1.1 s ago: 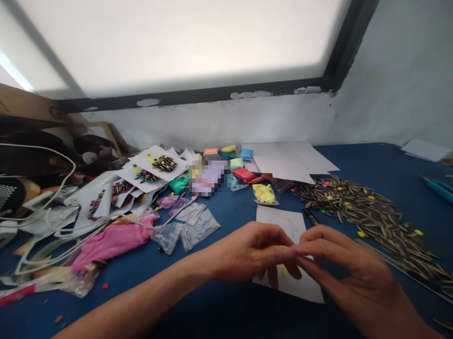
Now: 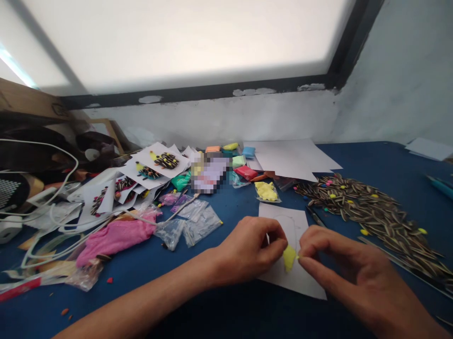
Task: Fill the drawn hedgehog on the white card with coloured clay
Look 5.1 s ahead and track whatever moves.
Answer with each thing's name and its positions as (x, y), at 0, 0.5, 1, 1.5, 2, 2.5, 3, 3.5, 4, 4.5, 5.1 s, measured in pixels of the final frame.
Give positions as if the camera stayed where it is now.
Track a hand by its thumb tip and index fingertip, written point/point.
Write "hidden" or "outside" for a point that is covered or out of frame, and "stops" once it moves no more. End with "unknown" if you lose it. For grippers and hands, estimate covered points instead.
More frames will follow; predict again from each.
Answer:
small bit of yellow clay: (297, 257) (288, 266) (283, 270) stops
left hand: (284, 246)/(286, 253) (275, 237)/(280, 243) stops
right hand: (299, 252)/(307, 268) (310, 279)/(293, 273) (301, 288)/(286, 272) (299, 289)/(281, 279) (307, 290)/(288, 279) (303, 284)/(285, 271) (302, 288)/(287, 275) (298, 288)/(282, 271) (304, 283)/(286, 268) (304, 286)/(288, 278) (306, 279)/(294, 281)

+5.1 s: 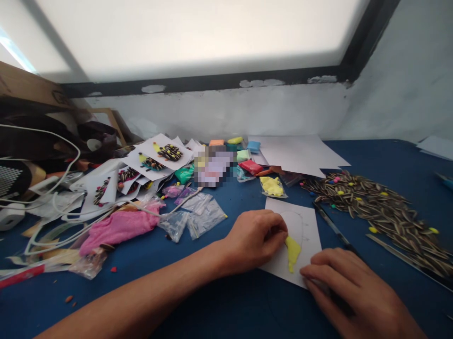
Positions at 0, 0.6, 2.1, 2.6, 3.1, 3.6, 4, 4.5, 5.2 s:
right hand: (315, 275)/(301, 277) (311, 275)/(291, 277) (301, 273)/(290, 277) (303, 280)/(290, 274) (317, 283)/(293, 272) (309, 284)/(289, 267) (313, 285)/(289, 269) (310, 286)/(287, 268) (321, 288)/(294, 277)

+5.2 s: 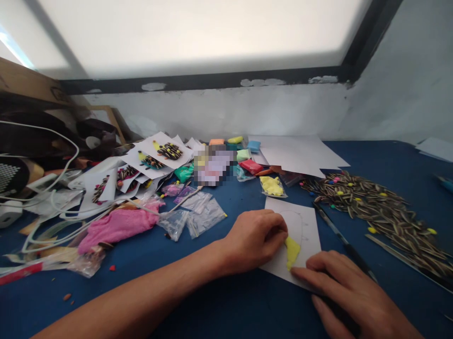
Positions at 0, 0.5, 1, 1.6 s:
small bit of yellow clay: (289, 267) (289, 267) (289, 267) (287, 254)
left hand: (282, 234)/(285, 239) (282, 235)/(285, 240) (284, 228)/(285, 234) (285, 217)/(285, 223)
right hand: (321, 287)/(294, 276) (323, 294)/(305, 284) (326, 262)/(339, 276) (326, 266)/(315, 260)

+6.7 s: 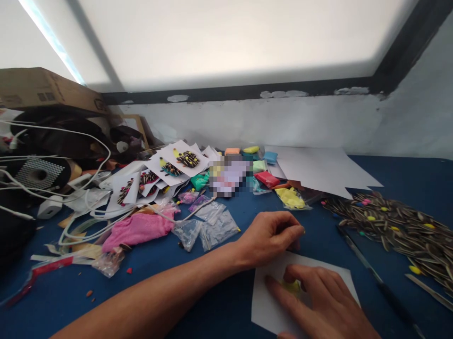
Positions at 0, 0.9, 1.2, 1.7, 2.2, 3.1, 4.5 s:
left hand: (306, 231)/(302, 239) (305, 233)/(302, 241) (304, 231)/(301, 240) (305, 229)/(300, 239) (308, 232)/(303, 237) (342, 249)/(326, 257) (293, 239)/(309, 243)

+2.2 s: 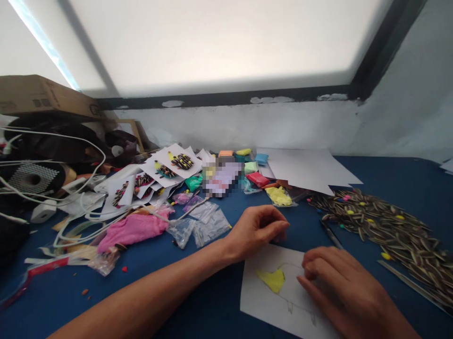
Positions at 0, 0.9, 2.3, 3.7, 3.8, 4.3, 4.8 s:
black and clear pen: (337, 243) (337, 243) (346, 255) (380, 276) (378, 279) (368, 281) (365, 280)
left hand: (291, 225)/(287, 230) (317, 236)/(304, 245) (279, 232)/(293, 235) (281, 245)/(286, 242) (283, 244)/(290, 240) (289, 253)/(291, 249) (288, 252)/(291, 249)
right hand: (306, 274)/(308, 282) (318, 274)/(315, 278) (342, 266)/(370, 284) (321, 261)/(321, 270) (318, 260)/(315, 268) (307, 267)/(305, 279) (306, 266)/(305, 278)

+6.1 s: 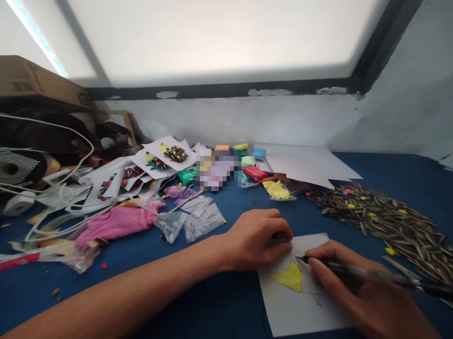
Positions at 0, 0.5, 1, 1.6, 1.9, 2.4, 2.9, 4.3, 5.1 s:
black and clear pen: (374, 274) (377, 269) (376, 272) (375, 272) (373, 271) (394, 262) (387, 283) (382, 286) (382, 285)
right hand: (309, 258)/(307, 269) (314, 256)/(312, 266) (312, 254)/(308, 265) (316, 256)/(314, 269) (317, 257)/(315, 270) (329, 241)/(326, 238) (326, 260)/(320, 258) (312, 263)/(313, 273) (316, 263)/(313, 265)

